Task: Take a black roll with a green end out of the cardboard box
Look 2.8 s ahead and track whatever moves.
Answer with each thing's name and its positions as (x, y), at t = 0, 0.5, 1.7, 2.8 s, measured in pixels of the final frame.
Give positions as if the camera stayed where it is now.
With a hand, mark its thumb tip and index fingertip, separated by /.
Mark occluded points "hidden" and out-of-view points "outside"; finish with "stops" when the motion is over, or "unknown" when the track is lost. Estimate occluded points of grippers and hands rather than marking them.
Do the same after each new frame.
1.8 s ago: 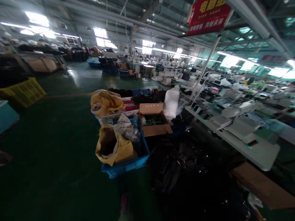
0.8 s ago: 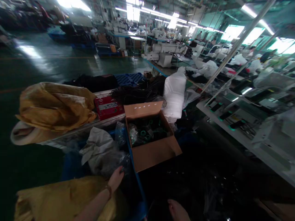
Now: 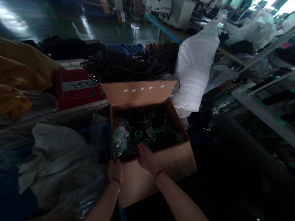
crumpled clear plastic wrapper: (121, 136) (122, 129) (139, 107) (139, 107)
clear plastic sleeve: hidden hidden (132, 128) (148, 126)
left hand: (120, 155)/(117, 155) (118, 158)/(116, 155) (117, 161)/(113, 156) (116, 161)/(114, 156)
right hand: (137, 157)/(138, 145) (123, 142)/(122, 142) (138, 138)/(135, 137) (128, 151)/(124, 153)

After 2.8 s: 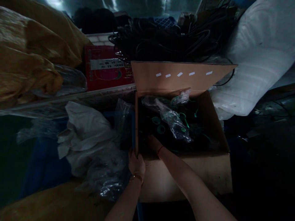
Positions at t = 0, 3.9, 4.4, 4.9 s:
dark roll in loose clear plastic: hidden hidden (179, 148) (161, 138)

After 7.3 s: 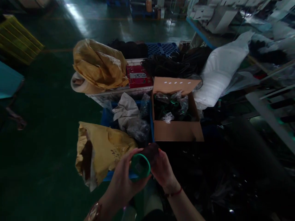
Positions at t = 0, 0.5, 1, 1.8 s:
black thread roll with green end: (145, 160) (175, 134) (177, 125) (171, 111)
left hand: (145, 170)/(138, 150) (179, 140)/(173, 121) (183, 133)/(177, 116) (157, 113)/(155, 113)
right hand: (160, 149)/(151, 146) (178, 129)/(168, 126) (180, 122)/(173, 119) (172, 112)/(173, 110)

